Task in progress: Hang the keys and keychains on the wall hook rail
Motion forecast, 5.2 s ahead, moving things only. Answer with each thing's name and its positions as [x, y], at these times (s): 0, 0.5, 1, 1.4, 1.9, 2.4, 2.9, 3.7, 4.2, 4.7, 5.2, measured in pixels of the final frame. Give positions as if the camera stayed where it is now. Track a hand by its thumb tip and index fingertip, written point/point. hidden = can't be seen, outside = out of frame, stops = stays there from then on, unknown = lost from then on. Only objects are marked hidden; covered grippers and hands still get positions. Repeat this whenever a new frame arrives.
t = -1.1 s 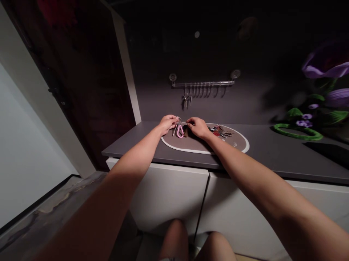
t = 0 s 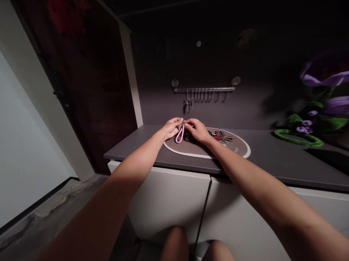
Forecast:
keychain with pink loop strap: [181, 133] [185, 133] [190, 130] [194, 124] [197, 107] [196, 107] [195, 111] stops
left hand: [184, 119]/[182, 120] [185, 119]/[183, 119] [184, 117]/[184, 120] [185, 123]/[185, 128] [183, 124]/[183, 129] [182, 124]/[182, 129] [182, 123]/[182, 129] [181, 126]/[183, 127] [182, 131]/[184, 130] [183, 133]/[184, 133] [180, 130]/[181, 131]
right hand: [186, 124]/[184, 125] [188, 122]/[186, 123] [191, 119]/[191, 121] [197, 111]/[196, 114] [202, 96]/[201, 98] [200, 98]/[198, 98] [199, 101]/[198, 102] [199, 104]/[201, 102] [194, 121]/[192, 118] [192, 129]/[189, 128] [192, 130]/[189, 130]

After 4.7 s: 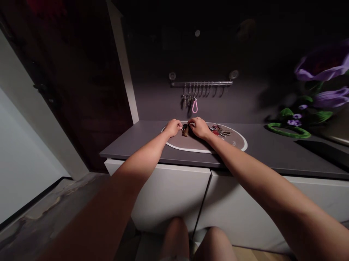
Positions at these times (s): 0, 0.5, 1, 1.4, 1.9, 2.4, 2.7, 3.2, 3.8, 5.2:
small black-headed key set: [183, 128] [181, 127] [178, 124] [178, 121] [184, 123] [185, 124] [185, 123] [187, 123] [196, 113] [199, 97]
left hand: [181, 128]/[182, 128] [178, 126]/[179, 127] [175, 121]/[176, 123] [177, 118]/[178, 118] [183, 118]/[182, 119] [186, 119]/[184, 119] [185, 118]/[183, 119] [187, 118]/[185, 118] [185, 121]/[185, 122] [185, 123]/[185, 124]
right hand: [191, 124]/[187, 124] [191, 125]/[187, 125] [191, 124]/[188, 124] [190, 123]/[187, 122] [188, 118]/[185, 119] [188, 119]/[186, 119] [188, 117]/[186, 119] [189, 118]/[188, 119] [197, 109]/[198, 112] [200, 93]/[200, 93]

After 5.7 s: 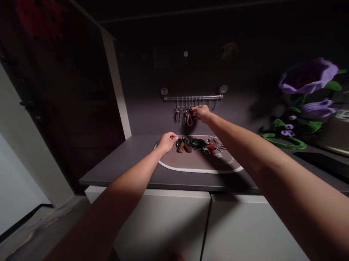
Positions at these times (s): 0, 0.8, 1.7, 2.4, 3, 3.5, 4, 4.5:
keychain with tan strap: [180, 146] [180, 146] [176, 143] [172, 138] [187, 126] [200, 129] [201, 133] [201, 132]
left hand: [178, 138]/[178, 139] [175, 137]/[176, 138] [171, 138]/[172, 139] [166, 128]/[165, 129] [182, 113]/[183, 115] [194, 121]/[196, 119] [197, 124]/[197, 123] [197, 123]/[196, 122]
right hand: [193, 110]/[191, 109] [193, 111]/[193, 111] [200, 128]/[199, 127] [200, 129]/[197, 129] [202, 125]/[199, 125] [202, 122]/[199, 121] [200, 124]/[200, 125] [200, 123]/[201, 124]

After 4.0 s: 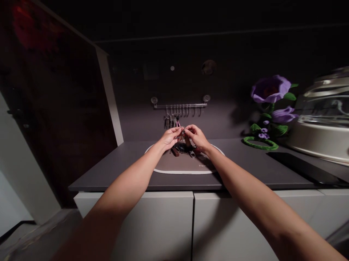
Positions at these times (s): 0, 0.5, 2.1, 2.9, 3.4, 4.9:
keychain with tan strap: [185, 138] [186, 136] hidden [185, 125] stops
left hand: [183, 129]/[183, 129] [183, 128]/[182, 127] [170, 126]/[170, 127] [173, 127]/[173, 129] [175, 130]/[176, 131] [184, 152]/[181, 154]

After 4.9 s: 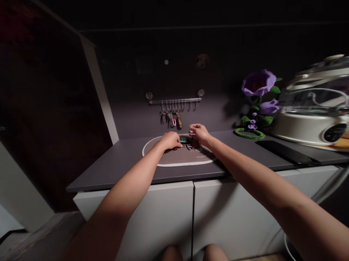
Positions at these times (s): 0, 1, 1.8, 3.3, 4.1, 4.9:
keys with round black fob: hidden [178, 140] [176, 140] [181, 144] [181, 135] [180, 131]
left hand: [182, 145]/[179, 147] [178, 136]/[177, 139] [171, 134]/[174, 137] [172, 140]/[175, 141] [172, 133]/[173, 134] [171, 129]/[172, 129]
right hand: [189, 128]/[190, 127] [189, 127]/[190, 128] [189, 126]/[189, 127] [185, 131]/[186, 133] [185, 130]/[186, 133] [183, 131]/[182, 132]

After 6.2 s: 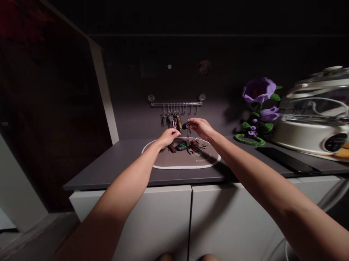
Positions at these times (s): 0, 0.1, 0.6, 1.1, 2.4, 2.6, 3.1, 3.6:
keys with round black fob: [186, 127] [186, 126] [192, 124] [191, 119] [182, 117] [181, 118] [183, 119] [181, 121]
left hand: [180, 133]/[181, 135] [181, 134]/[182, 136] [180, 133]/[180, 135] [177, 131]/[177, 133] [170, 129]/[170, 132] [171, 129]/[170, 132] [174, 131]/[173, 133] [178, 135]/[179, 135]
right hand: [190, 120]/[189, 120] [190, 119]/[188, 119] [194, 113]/[192, 115] [189, 108]/[190, 111] [181, 115]/[179, 108] [181, 116]/[180, 108] [182, 120]/[181, 110] [184, 124]/[184, 123]

